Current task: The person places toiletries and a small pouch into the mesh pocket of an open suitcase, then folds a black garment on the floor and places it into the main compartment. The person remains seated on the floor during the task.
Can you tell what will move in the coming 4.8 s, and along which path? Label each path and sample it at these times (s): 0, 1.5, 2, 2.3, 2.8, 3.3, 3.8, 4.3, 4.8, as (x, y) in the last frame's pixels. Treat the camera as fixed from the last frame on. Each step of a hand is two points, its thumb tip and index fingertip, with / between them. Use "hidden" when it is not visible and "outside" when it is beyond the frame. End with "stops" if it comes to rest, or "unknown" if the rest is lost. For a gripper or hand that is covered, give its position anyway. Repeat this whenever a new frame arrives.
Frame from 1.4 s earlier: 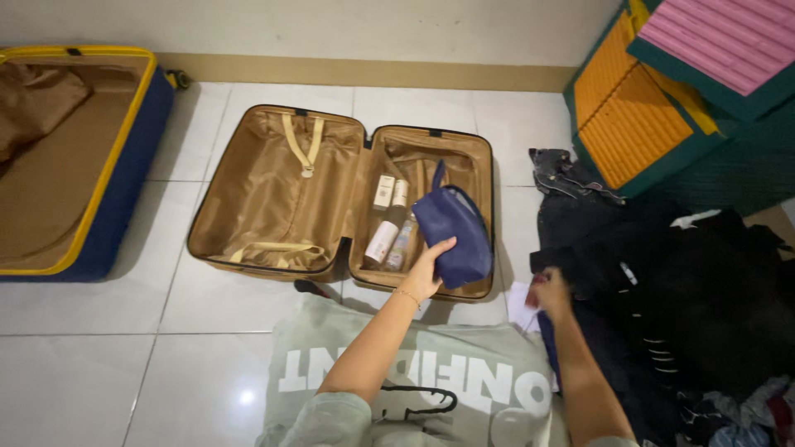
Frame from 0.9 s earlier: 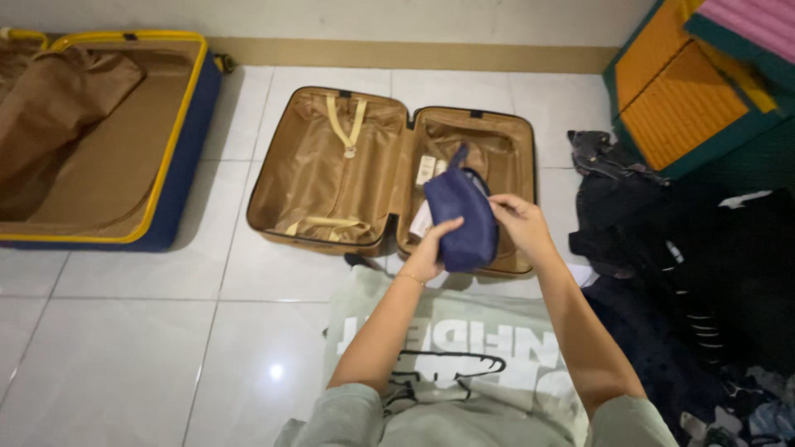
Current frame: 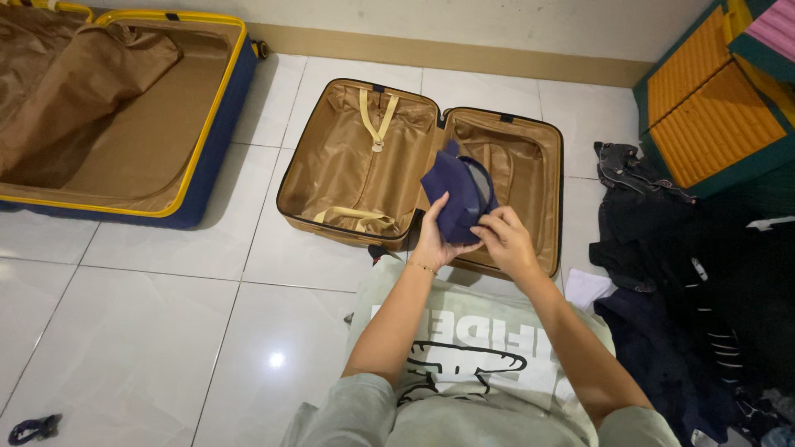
navy blue pouch: (458, 195) (502, 181) (521, 222) (510, 217) (502, 208) (469, 231) (483, 234) (464, 231) (481, 223)
left hand: (444, 193)/(471, 199) (487, 207)/(498, 216) (503, 239)/(504, 198) (499, 234)/(499, 199) (491, 227)/(487, 224) (465, 230)/(463, 228) (466, 238)/(468, 228) (443, 241)/(449, 234) (477, 231)/(472, 215)
right hand: (475, 231)/(480, 223) (514, 225)/(526, 219) (506, 211)/(510, 210) (505, 211)/(510, 214) (491, 214)/(499, 214) (472, 218)/(477, 217) (483, 218)/(487, 218) (482, 221)/(485, 221) (484, 214)/(485, 220)

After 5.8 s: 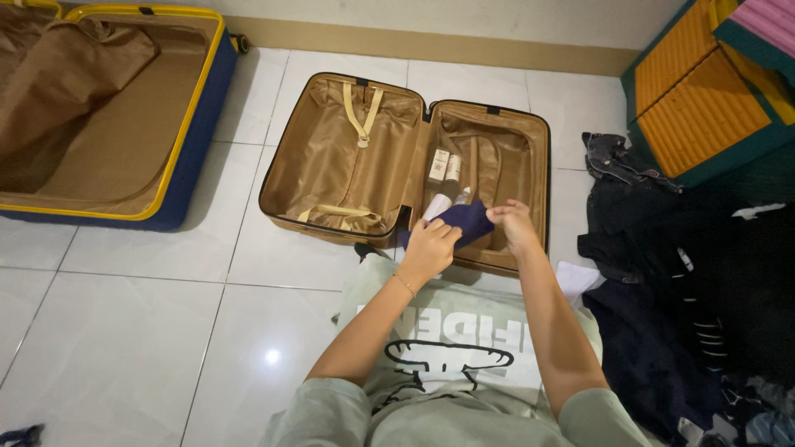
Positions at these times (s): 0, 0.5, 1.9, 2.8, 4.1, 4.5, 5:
navy blue pouch: (462, 223) (479, 188) (583, 154) (442, 176) (441, 166) stops
left hand: (451, 239)/(458, 234) (501, 227)/(499, 220) (455, 181)/(463, 167) (482, 182)/(483, 157) (456, 194)/(466, 168) (463, 194)/(464, 162) (446, 190)/(446, 194)
right hand: (489, 212)/(490, 210) (489, 182)/(490, 181) (591, 138)/(601, 132) (456, 163)/(456, 162) (466, 206)/(467, 197) (462, 214)/(457, 214) (447, 249)/(457, 245)

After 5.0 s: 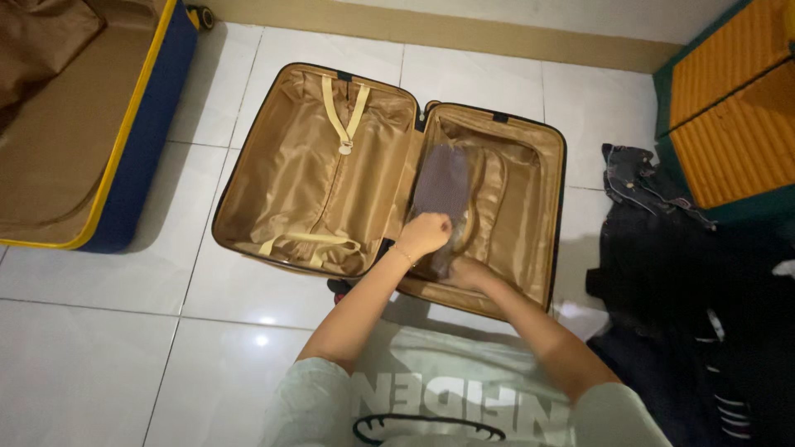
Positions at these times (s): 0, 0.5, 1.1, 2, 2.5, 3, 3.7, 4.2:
left hand: (446, 228)/(445, 230) (439, 270)/(440, 267) (443, 283)/(440, 274) (459, 292)/(456, 286) (492, 195)/(490, 185) (475, 230)/(479, 214) (470, 252)/(464, 252) (466, 206)/(463, 210)
right hand: (442, 285)/(453, 279) (447, 287)/(437, 272) (459, 275)/(453, 269) (475, 231)/(476, 226) (473, 236)/(471, 228) (479, 228)/(473, 217) (493, 191)/(497, 167) (514, 174)/(530, 174)

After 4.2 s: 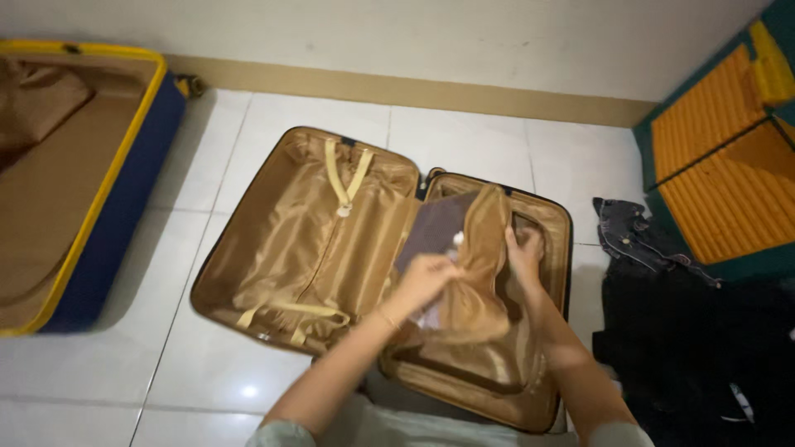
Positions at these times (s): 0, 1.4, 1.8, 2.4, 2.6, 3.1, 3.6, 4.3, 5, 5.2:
small tan suitcase: (393, 267) (391, 272) (395, 262) (348, 219) (327, 197) (301, 191) (311, 181) stops
black garment: hidden hidden hidden hidden hidden hidden outside outside (597, 411) (521, 351)
left hand: (457, 271)/(455, 275) (379, 305)/(362, 251) (372, 272)/(387, 251) (316, 221)/(330, 202) (298, 202)/(312, 181) (285, 204)/(297, 184) (469, 288)/(468, 263) (657, 440)/(662, 411) (479, 352)/(490, 321) (432, 308)/(421, 262)
right hand: (507, 229)/(523, 228) (387, 257)/(399, 226) (411, 375)/(402, 351) (367, 311)/(354, 300) (352, 289)/(343, 281) (330, 286)/(321, 270) (530, 326)/(545, 299) outside (690, 305)/(668, 280) (613, 277)/(601, 256)

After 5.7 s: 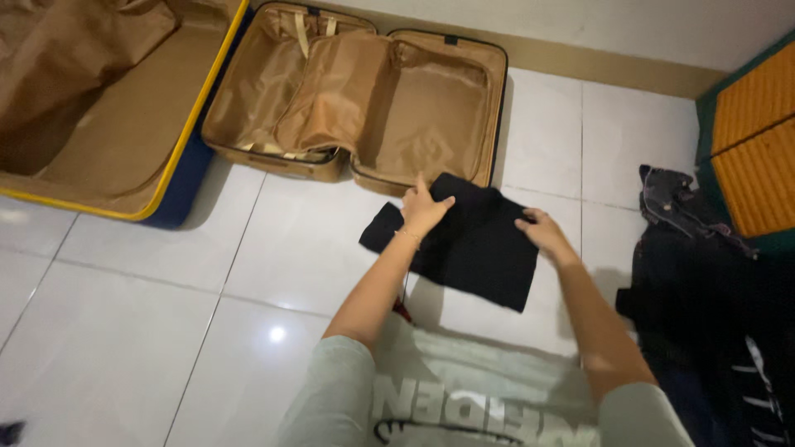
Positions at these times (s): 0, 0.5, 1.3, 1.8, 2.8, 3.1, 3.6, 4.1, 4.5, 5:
black garment: (466, 242) (471, 242) (547, 343) (520, 229) (476, 267) (478, 262) (533, 209) (566, 147) (508, 307) (491, 260)
left hand: (451, 201)/(422, 179) (484, 166)/(479, 162) (510, 240)/(506, 219) (391, 131)/(419, 110) (433, 300)/(436, 288) (393, 273)/(405, 255) (391, 107)/(390, 87) unknown
right hand: (516, 221)/(525, 208) (508, 240)/(501, 224) (575, 268)/(556, 236) (720, 245)/(715, 222) (511, 315)/(502, 299) (557, 309)/(556, 298) (714, 221)/(712, 204) (736, 218)/(752, 213) (646, 312)/(653, 294) (691, 247)/(710, 242)

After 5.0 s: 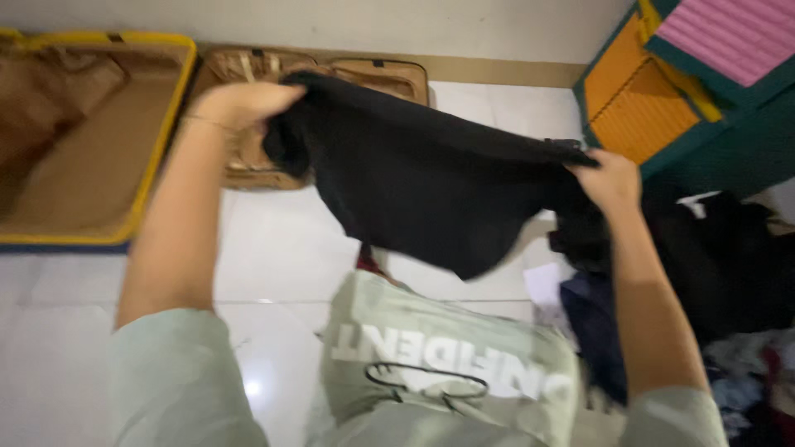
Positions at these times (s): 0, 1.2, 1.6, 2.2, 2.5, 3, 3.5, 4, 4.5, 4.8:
black garment: (429, 174) (404, 152) (385, 147) (405, 118) (404, 211) (382, 230) (391, 227) (384, 232) (384, 268) (388, 272)
right hand: (567, 160)/(580, 156) (566, 134)/(573, 120) (587, 121)/(595, 113) (620, 141)/(624, 131) (549, 268)/(553, 250) (530, 294)/(523, 285) (514, 266)/(533, 275) (509, 257)/(511, 263) (399, 252)/(400, 244) (301, 250)/(300, 240)

